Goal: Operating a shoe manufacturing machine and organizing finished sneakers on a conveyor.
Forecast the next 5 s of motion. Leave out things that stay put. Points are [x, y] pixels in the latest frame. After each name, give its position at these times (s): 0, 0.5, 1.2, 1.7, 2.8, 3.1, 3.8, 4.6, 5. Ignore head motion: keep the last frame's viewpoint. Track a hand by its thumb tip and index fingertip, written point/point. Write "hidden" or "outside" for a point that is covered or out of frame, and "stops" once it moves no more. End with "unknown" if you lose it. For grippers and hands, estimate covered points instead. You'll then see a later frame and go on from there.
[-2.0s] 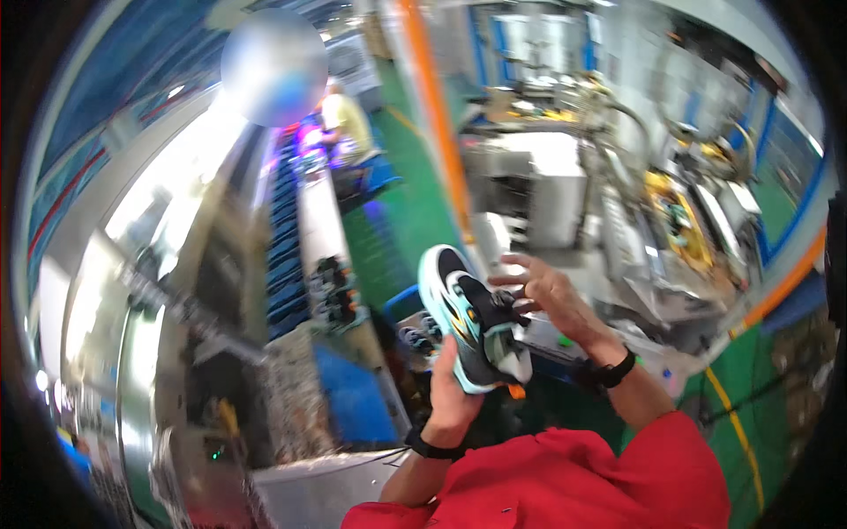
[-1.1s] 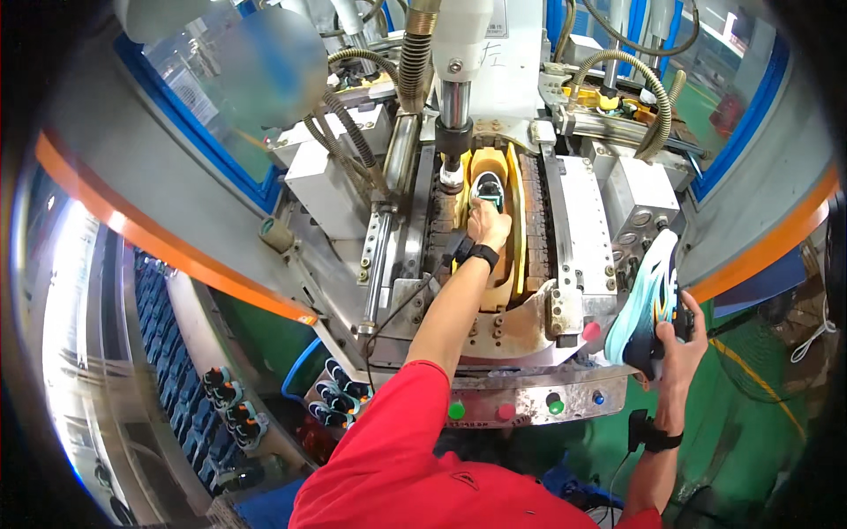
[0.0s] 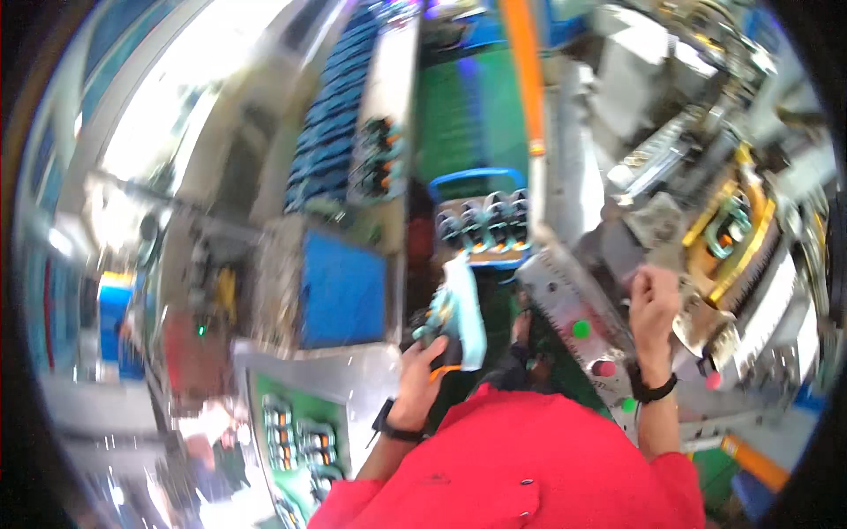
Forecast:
black and mint sneaker: [450, 317] [383, 398] [313, 409] [313, 415] hidden hidden hidden hidden [317, 423]
black and mint sneaker: hidden hidden hidden hidden [532, 322] [716, 360] [788, 342] [726, 229] [726, 229]
black and mint sneaker: hidden hidden hidden hidden [794, 358] [794, 358] [737, 244] [474, 308] [439, 384]
left hand: [441, 340]/[444, 333] [394, 399]/[398, 397] [334, 409]/[329, 421] [334, 403]/[330, 417] [502, 326]/[523, 280] [700, 339]/[699, 291] [722, 246]/[717, 239] [442, 341]/[444, 329] [446, 389]/[448, 376]
right hand: [642, 274]/[646, 264] [580, 281]/[581, 274] [164, 203]/[152, 194] unknown

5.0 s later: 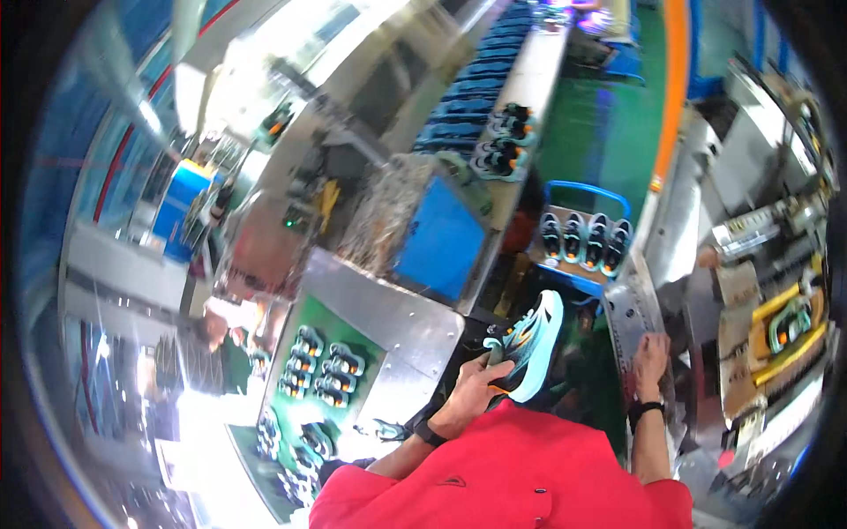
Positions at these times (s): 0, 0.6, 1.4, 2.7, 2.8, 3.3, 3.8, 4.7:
black and mint sneaker: [525, 348] [382, 349] [308, 325] hidden hidden hidden hidden [316, 322]
black and mint sneaker: hidden hidden [301, 94] [599, 347] [676, 405] [737, 498] hidden [787, 322]
black and mint sneaker: hidden hidden hidden hidden hidden [797, 346] [790, 341] [539, 312]
left hand: [512, 365]/[516, 356] [399, 356]/[404, 359] [337, 323]/[328, 330] [578, 340]/[601, 287] [636, 386]/[666, 332] [775, 348]/[768, 327] [775, 340]/[771, 339] [515, 337]/[520, 332]
right hand: [645, 340]/[647, 337] [494, 160]/[490, 149] [299, 92]/[305, 77] [594, 366]/[647, 326] [650, 411]/[700, 386] [713, 512]/[727, 514] unknown

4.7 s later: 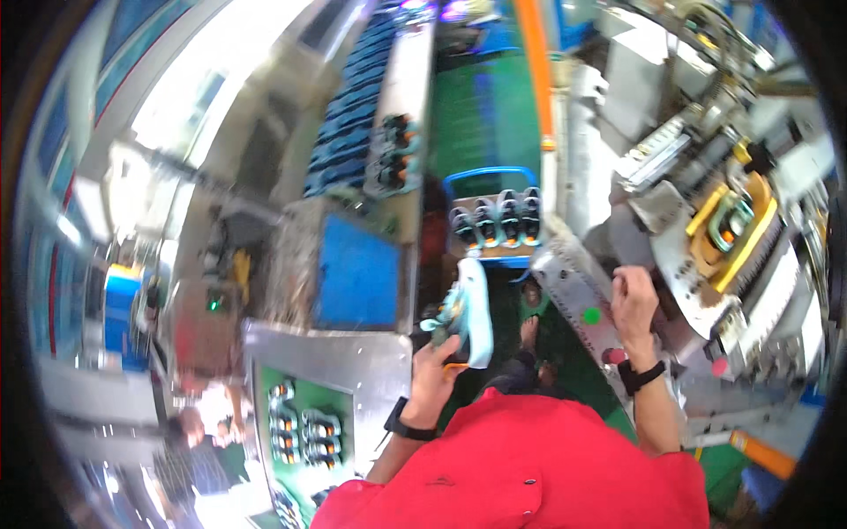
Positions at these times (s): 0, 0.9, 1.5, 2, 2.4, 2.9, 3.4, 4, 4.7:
black and mint sneaker: [459, 315] [313, 402] [262, 375] [271, 400] hidden hidden hidden hidden hidden
black and mint sneaker: hidden hidden [147, 318] [147, 316] [137, 276] [456, 311] [740, 370] [797, 328] [731, 210]
black and mint sneaker: hidden hidden hidden hidden hidden [795, 323] [795, 323] [755, 221] [489, 249]
left hand: [455, 341]/[460, 334] [343, 398]/[351, 399] [287, 363]/[286, 372] [299, 392]/[301, 403] [280, 357]/[301, 338] [431, 308]/[468, 280] [725, 289]/[712, 260] [729, 243]/[725, 241] [449, 295]/[452, 296]
right hand: [621, 279]/[622, 274] [327, 192]/[316, 183] [142, 289]/[140, 316] [144, 310]/[131, 310] [98, 236]/[106, 218] [524, 334]/[543, 269] [730, 391]/[746, 377] [798, 341]/[806, 339] [722, 205]/[739, 197]

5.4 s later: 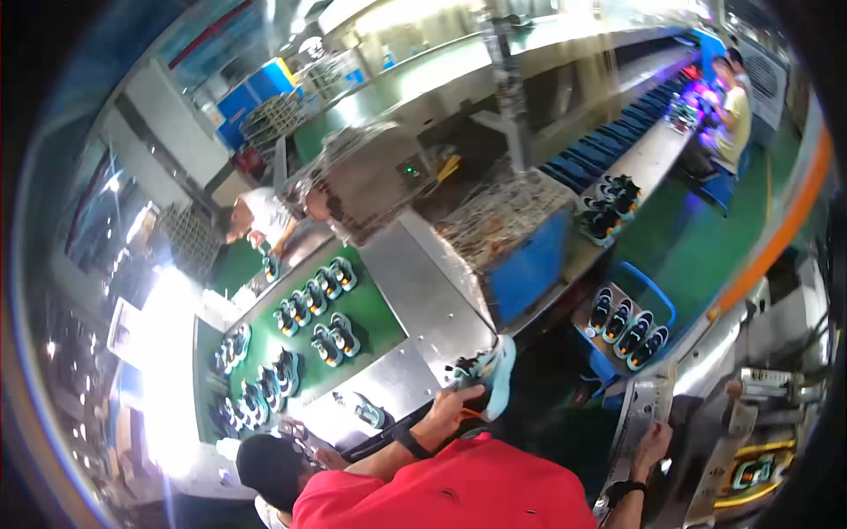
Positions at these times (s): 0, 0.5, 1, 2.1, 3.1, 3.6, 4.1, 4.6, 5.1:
black and mint sneaker: [484, 377] [369, 324] hidden hidden hidden hidden hidden hidden hidden
left hand: [482, 388]/[485, 385] [380, 333]/[374, 339] [377, 341]/[363, 348] [481, 229]/[473, 201] [484, 227]/[480, 214] stops
right hand: [655, 426]/[658, 424] [618, 206]/[622, 198] [598, 184]/[608, 189] [555, 175]/[567, 188] [539, 172]/[550, 186] stops

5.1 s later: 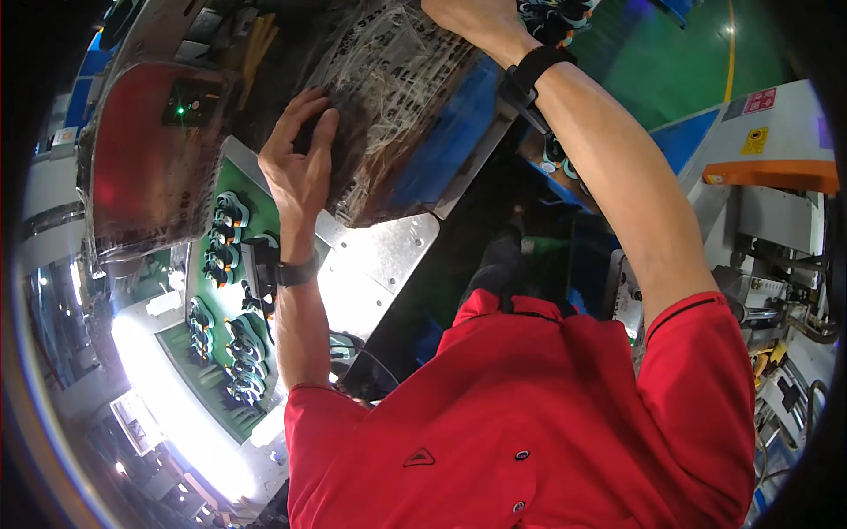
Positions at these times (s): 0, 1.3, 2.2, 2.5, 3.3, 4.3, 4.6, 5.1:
black and mint sneaker: hidden hidden hidden hidden [725, 489] [737, 398] [744, 379] [530, 275]
black and mint sneaker: hidden [88, 106] [110, 64] hidden [695, 445] [719, 454] [735, 365] [740, 369]
left hand: [330, 116]/[322, 101] [414, 136]/[402, 102] [460, 145]/[451, 112] [367, 129]/[363, 95] [689, 442]/[702, 415] [734, 379]/[732, 375] [704, 347]/[713, 319] [486, 280]/[483, 261]

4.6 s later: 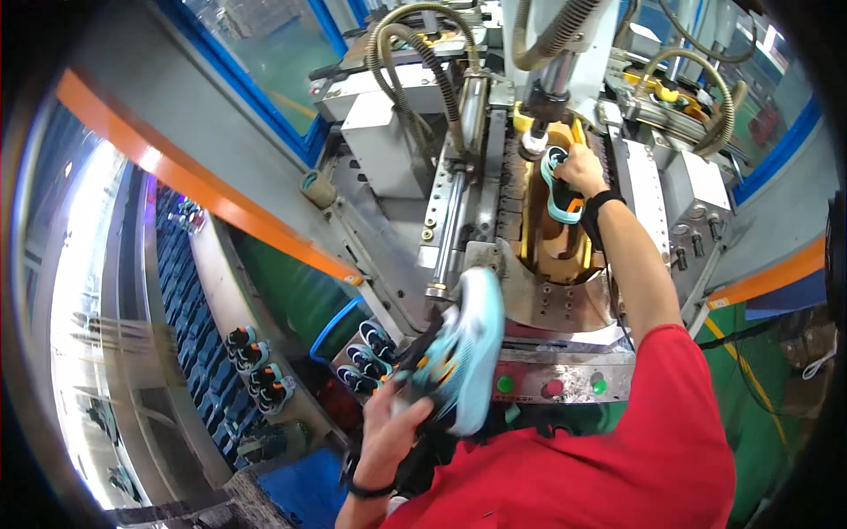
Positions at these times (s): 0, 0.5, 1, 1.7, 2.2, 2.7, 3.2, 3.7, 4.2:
black and mint sneaker: [453, 354] [395, 488] outside outside outside outside outside hidden hidden
black and mint sneaker: hidden hidden hidden hidden hidden hidden hidden [660, 422] [586, 203]
black and mint sneaker: hidden hidden hidden [143, 495] [143, 495] [139, 491] hidden [409, 484] [688, 322]
left hand: [429, 400]/[422, 366] [408, 501]/[402, 495] outside outside outside outside outside [408, 506]/[367, 460] [582, 220]/[548, 206]
right hand: [565, 169]/[576, 161] [522, 277]/[521, 267] [485, 350]/[482, 347] [174, 498]/[165, 503] [114, 456]/[123, 473] [134, 474]/[128, 492] unknown

